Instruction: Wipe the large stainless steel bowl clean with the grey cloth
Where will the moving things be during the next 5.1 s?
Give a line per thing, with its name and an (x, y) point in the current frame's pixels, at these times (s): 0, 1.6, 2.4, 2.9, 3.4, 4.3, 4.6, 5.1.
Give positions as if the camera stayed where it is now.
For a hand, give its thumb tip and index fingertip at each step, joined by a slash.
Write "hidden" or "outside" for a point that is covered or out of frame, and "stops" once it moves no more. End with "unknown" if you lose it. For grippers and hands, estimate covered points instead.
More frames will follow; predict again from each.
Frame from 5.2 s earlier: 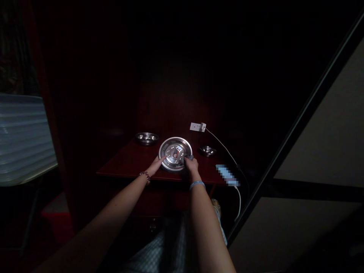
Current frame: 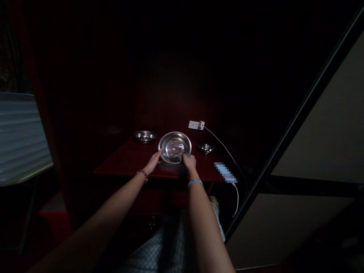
left hand: (162, 149)/(164, 155) (166, 156)/(166, 154) (166, 160)/(167, 160) (163, 152)/(167, 155) (164, 151)/(165, 149) (166, 156)/(167, 153) (168, 155)/(167, 149) (162, 150)/(166, 153)

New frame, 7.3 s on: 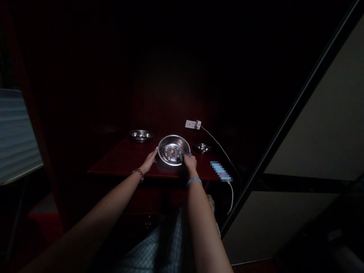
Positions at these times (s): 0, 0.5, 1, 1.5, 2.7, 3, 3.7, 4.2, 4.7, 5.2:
left hand: (157, 148)/(162, 150) (159, 149)/(162, 153) (161, 151)/(161, 156) (162, 151)/(161, 159) (161, 150)/(161, 156) stops

